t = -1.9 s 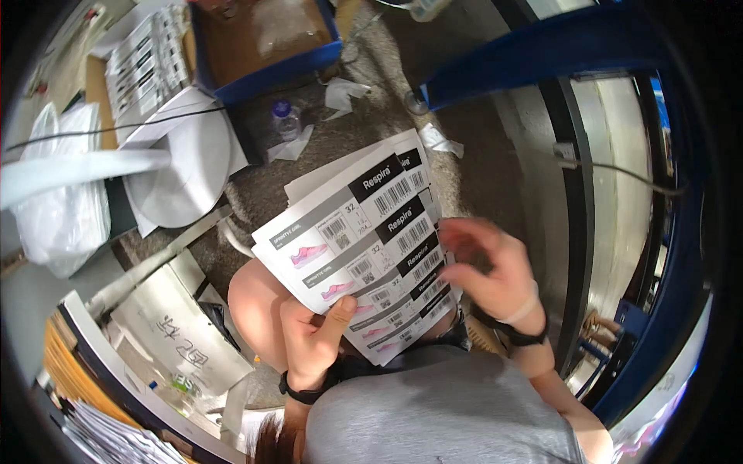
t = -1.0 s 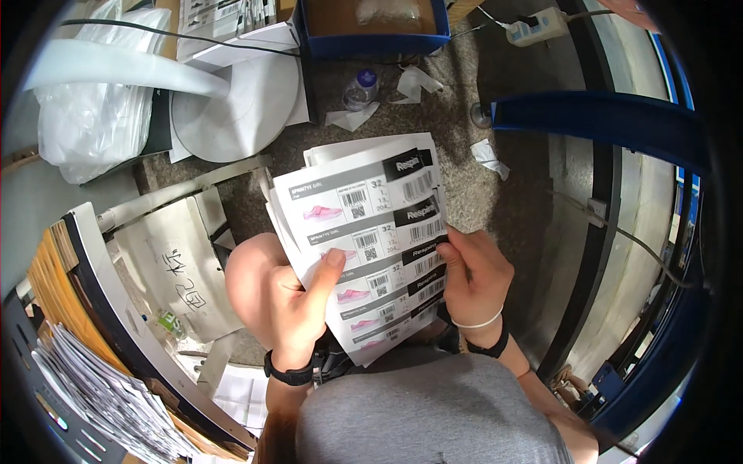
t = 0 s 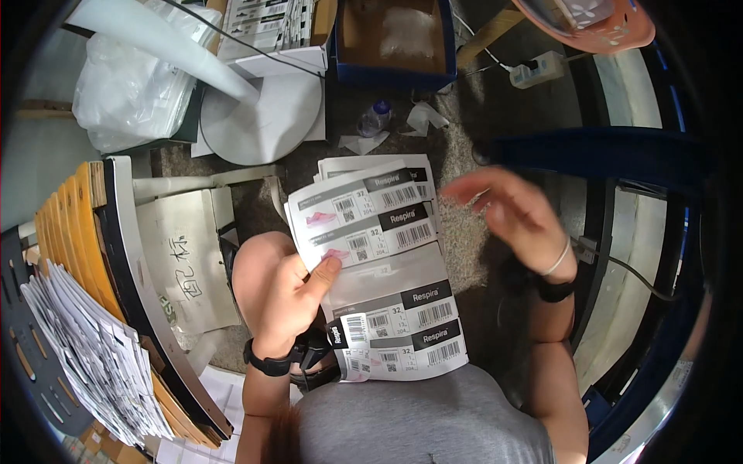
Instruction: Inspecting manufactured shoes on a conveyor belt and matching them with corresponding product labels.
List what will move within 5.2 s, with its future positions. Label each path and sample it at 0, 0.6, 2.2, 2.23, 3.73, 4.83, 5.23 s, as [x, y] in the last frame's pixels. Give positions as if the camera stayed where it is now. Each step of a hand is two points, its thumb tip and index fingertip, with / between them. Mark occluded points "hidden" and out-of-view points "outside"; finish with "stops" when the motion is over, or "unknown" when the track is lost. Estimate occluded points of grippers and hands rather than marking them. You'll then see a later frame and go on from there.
stack of pink-shoe label sheets: [378, 264] [390, 269] [398, 267] [397, 269] [401, 277] stops
single pink-shoe label sheet: [383, 276] [395, 274] [399, 269] [398, 271] [401, 279] stops
shoe label sticker: [352, 342] [364, 365] [360, 321] [359, 323] [357, 339] [353, 341] [347, 349]
left hand: [334, 261]/[345, 251] [362, 257]/[362, 254] [364, 304]/[359, 272] [365, 311]/[360, 281] [358, 342]/[350, 331] [347, 337]/[341, 338] [330, 339]/[327, 348]
right hand: [479, 224]/[456, 187] [388, 343]/[391, 336] [399, 326]/[369, 315] [398, 327]/[367, 316] [387, 328]/[385, 317] stops

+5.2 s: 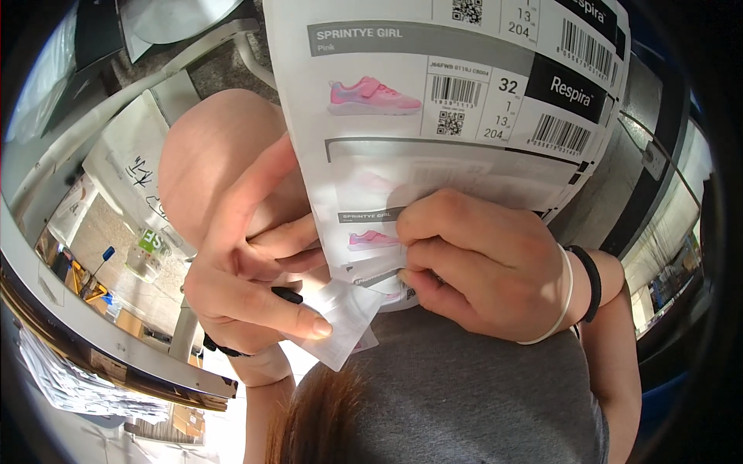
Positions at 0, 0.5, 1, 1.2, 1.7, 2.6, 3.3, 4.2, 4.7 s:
stack of pink-shoe label sheets: [447, 162] [446, 163] [449, 164] [452, 160] [451, 162] [454, 168] [459, 125] [407, 136] [443, 116]
single pink-shoe label sheet: [447, 169] [448, 165] [450, 163] [452, 163] [451, 165] [453, 166] [429, 153] [416, 157] [438, 137]
shoe label sticker: [342, 325] [332, 327] [333, 339] [340, 340] [339, 356] [337, 377] [213, 237] hidden [192, 233]
left hand: [309, 312]/[310, 324] [310, 266]/[311, 264] [304, 266]/[297, 197] [328, 305]/[320, 235] [337, 384]/[304, 376] [312, 421]/[310, 403] [212, 235]/[121, 165] [406, 134]/[377, 19] [330, 150]/[252, 6]
right hand: [421, 267]/[422, 258] [418, 258]/[422, 251] [415, 260]/[422, 250] [418, 259]/[421, 247] [420, 259]/[424, 250] [416, 257]/[423, 252] [414, 257]/[379, 233] unknown

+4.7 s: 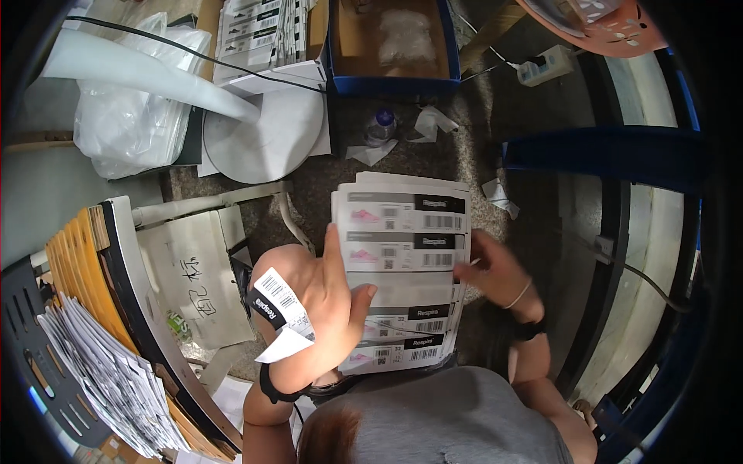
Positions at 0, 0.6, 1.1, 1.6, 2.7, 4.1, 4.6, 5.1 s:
stack of pink-shoe label sheets: [402, 276] [370, 235] [368, 229] [389, 274] [391, 323] [407, 294] [313, 44] outside
single pink-shoe label sheet: [402, 285] [372, 249] [381, 253] [507, 190] [359, 214] [403, 307] [320, 23] hidden
shoe label sticker: [282, 316] [250, 295] [241, 312] [297, 373] [250, 381] [285, 344] [236, 350] [366, 414]
left hand: [352, 290]/[334, 225] [350, 300]/[338, 246] [382, 328]/[350, 247] [380, 344]/[341, 295] [336, 321]/[315, 315] [376, 351]/[360, 316] [344, 282]/[297, 227] [420, 357]/[456, 339]
right hand: [450, 272]/[458, 243] [425, 195]/[416, 160] [439, 276]/[463, 207] [544, 212]/[543, 185] [400, 239]/[393, 197] [472, 242]/[484, 233] [366, 31]/[355, 2] [514, 58]/[394, 104]

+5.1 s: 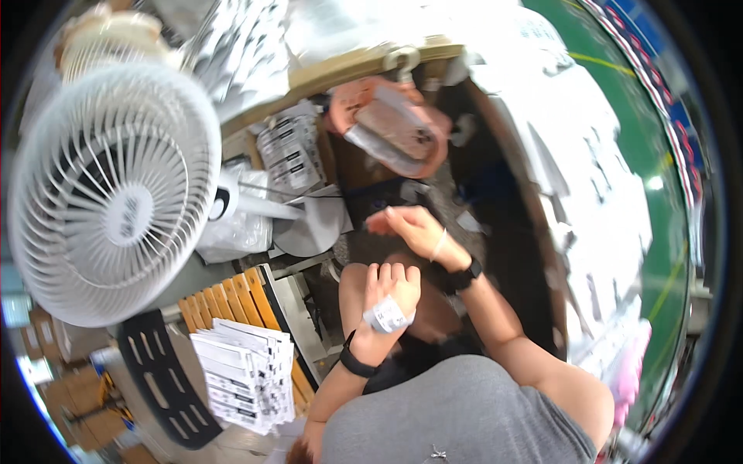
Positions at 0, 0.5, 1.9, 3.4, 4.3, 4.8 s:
shoe label sticker: [387, 314] [568, 454] [635, 439] hidden hidden hidden
pair of pink sneakers: [629, 377] [629, 377] [643, 417] outside stops
yellow paper sheet: hidden [487, 463] [487, 463] [487, 463] [491, 461] [468, 443]
left hand: [399, 290]/[405, 279] [560, 438]/[573, 428] unknown
right hand: [386, 212]/[370, 223] [618, 443]/[620, 414] [618, 459]/[615, 447] unknown

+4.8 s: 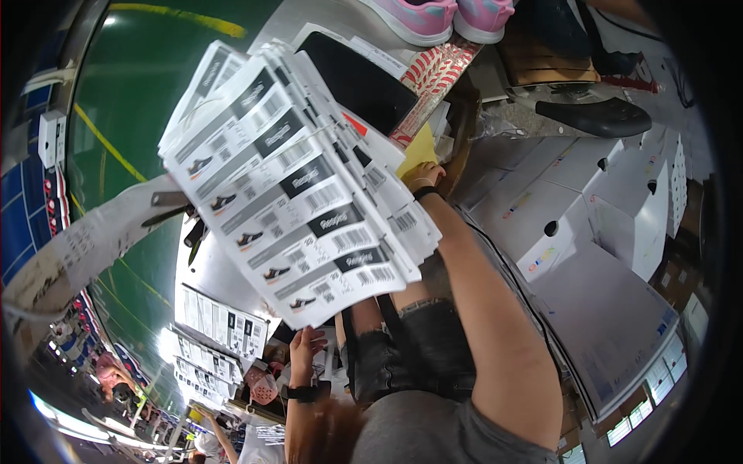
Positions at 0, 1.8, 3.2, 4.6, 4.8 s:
thick stack of label sheets: hidden [397, 398] [391, 404] [414, 410] [414, 416]
yellow paper sheet: [418, 153] hidden [405, 271] stops
left hand: [305, 328]/[315, 328] [435, 392]/[437, 385] [403, 400]/[397, 404] [424, 428]/[427, 430] [423, 420]/[422, 419]
right hand: [414, 178]/[426, 171] outside [388, 396]/[381, 392] [409, 408]/[401, 405] [410, 413]/[400, 412]

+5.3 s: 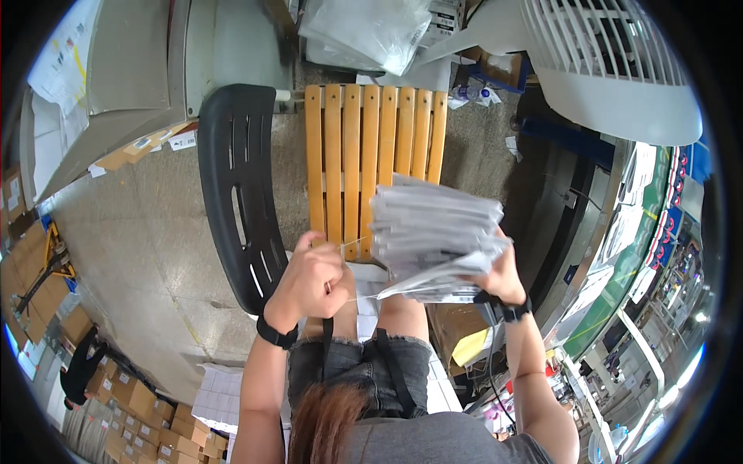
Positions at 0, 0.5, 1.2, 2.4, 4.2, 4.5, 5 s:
stack of pink-shoe label sheets: hidden [435, 13] [435, 13] [435, 13] [424, 5] [420, 8] [466, 36]
single pink-shoe label sheet: hidden hidden [437, 15] [437, 15] [425, 2] [421, 4] [465, 34]
thick stack of label sheets: [435, 238] [372, 200] [368, 180] stops
crumpled white tissue: [489, 99] [489, 99] [489, 99] [472, 113] hidden hidden hidden
white paper scrap: [512, 146] [512, 146] [512, 146] [467, 118] hidden hidden hidden
left hand: [333, 285]/[321, 287] [366, 207]/[327, 184] [465, 202]/[466, 182] [465, 128]/[463, 126] [471, 155]/[466, 140] [460, 138]/[453, 125] [480, 153]/[475, 137]
right hand: [454, 271]/[462, 225] [379, 189]/[394, 168] [496, 202]/[493, 204] [463, 120]/[458, 118] [426, 15]/[429, 14] [420, 28]/[426, 21] [476, 78]/[476, 76]

